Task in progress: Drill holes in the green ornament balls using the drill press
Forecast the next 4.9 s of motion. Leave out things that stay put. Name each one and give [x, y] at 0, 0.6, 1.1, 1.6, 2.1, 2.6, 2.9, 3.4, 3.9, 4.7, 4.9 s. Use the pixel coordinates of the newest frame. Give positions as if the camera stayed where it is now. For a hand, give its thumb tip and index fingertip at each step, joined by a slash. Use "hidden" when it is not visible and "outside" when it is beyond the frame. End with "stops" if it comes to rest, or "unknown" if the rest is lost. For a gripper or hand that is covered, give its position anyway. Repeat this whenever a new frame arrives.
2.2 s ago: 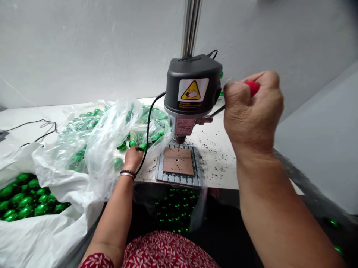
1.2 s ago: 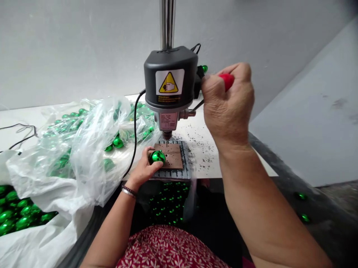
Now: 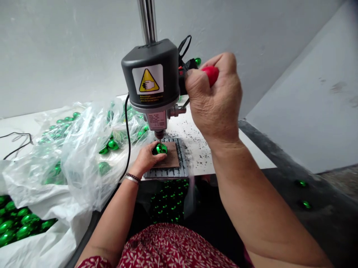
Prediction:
drill press lever with red knob: [210, 75] [213, 88] [214, 110] [211, 123] [203, 141] [215, 82] [212, 86] [214, 92] [214, 94] [213, 97] [213, 98]
shiny green ornament ball: [161, 150] [164, 151] [164, 151] [164, 151] [164, 151] [160, 159] [168, 193] hidden hidden hidden hidden
shiny green ornament ball: [114, 144] [114, 144] [114, 144] [114, 144] [114, 144] [114, 144] [114, 144] [114, 142] [126, 150] [157, 152] [160, 152]
left hand: [166, 155]/[162, 143] [168, 158]/[163, 142] [168, 158]/[164, 144] [168, 158]/[163, 144] [168, 158]/[163, 144] [163, 168]/[161, 152] [157, 179]/[158, 159] [118, 146]/[116, 140] [128, 150]/[125, 144] [160, 158]/[156, 144] [162, 158]/[159, 142]
right hand: [189, 67]/[203, 76] [193, 82]/[202, 89] [196, 105]/[201, 109] [194, 116]/[199, 119] [191, 134]/[194, 136] [192, 69]/[201, 82] [189, 77]/[198, 86] [193, 87]/[201, 89] [193, 88]/[201, 92] [194, 89]/[202, 96] [194, 91]/[202, 95]

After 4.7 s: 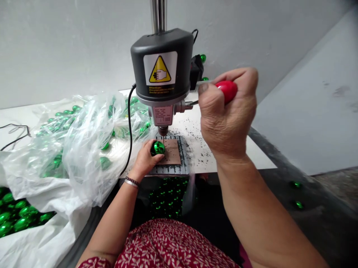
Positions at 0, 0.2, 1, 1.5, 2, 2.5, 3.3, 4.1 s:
drill press lever with red knob: [226, 91] [226, 92] [226, 100] [220, 122] [213, 136] [224, 70] [223, 71] [226, 75]
left hand: [161, 155]/[158, 141] [163, 155]/[161, 139] [169, 154]/[164, 142] [169, 154]/[165, 143] [169, 154]/[166, 146] [167, 159]/[164, 150] [130, 133]/[129, 128] [136, 142]/[138, 129]
right hand: [206, 82]/[214, 89] [207, 84]/[213, 89] [208, 97]/[213, 100] [204, 114]/[206, 118] [199, 129]/[201, 129] [205, 70]/[211, 79] [199, 65]/[209, 74] [202, 70]/[213, 78]

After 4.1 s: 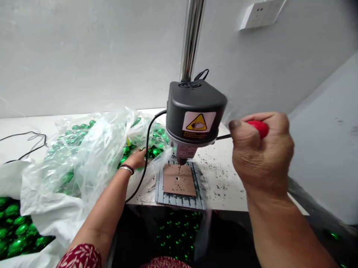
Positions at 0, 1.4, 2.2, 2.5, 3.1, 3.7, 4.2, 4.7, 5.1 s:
drill press lever with red knob: [257, 129] [258, 134] [260, 135] [259, 134] [260, 137] [255, 166] [249, 176] [253, 170] [261, 140]
shiny green ornament ball: [142, 153] [171, 177] [172, 172] [176, 174] [178, 175] [179, 176] [179, 176] [179, 176] [183, 202]
left hand: [148, 163]/[150, 149] [174, 183]/[169, 168] [176, 174]/[173, 167] [179, 180]/[175, 168] [182, 181]/[178, 168] [182, 182]/[177, 168] [182, 182]/[178, 168] [183, 183]/[179, 170] [183, 207]/[182, 186]
right hand: [235, 122]/[240, 125] [234, 124]/[242, 129] [238, 125]/[242, 128] [236, 124]/[242, 129] [235, 129]/[244, 133] [232, 153]/[239, 158] [231, 164]/[236, 168] [230, 159]/[235, 159] [235, 134]/[239, 134]

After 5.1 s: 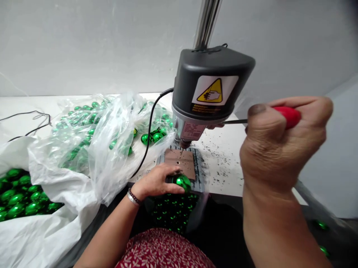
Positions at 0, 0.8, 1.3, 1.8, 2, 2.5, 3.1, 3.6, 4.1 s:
drill press lever with red knob: [286, 117] [283, 124] [276, 122] [273, 122] [272, 124] [270, 126] [273, 131] [258, 157] [257, 159]
shiny green ornament ball: [157, 137] [160, 136] [168, 153] [177, 158] [178, 158] [182, 159] [183, 161] [182, 162] [184, 158]
left hand: [182, 187]/[182, 169] [164, 142]/[157, 135] [167, 149]/[167, 145] [177, 162]/[175, 153] [177, 163]/[175, 151] [180, 164]/[177, 151] [184, 165]/[181, 155] [183, 166]/[180, 154] [143, 192]/[147, 182]
right hand: [255, 110]/[259, 111] [255, 111]/[258, 115] [255, 111]/[260, 115] [257, 111]/[263, 116] [258, 111]/[263, 117] [255, 116]/[262, 119] [253, 121]/[260, 126] [240, 146]/[241, 151] [240, 148]/[240, 148]

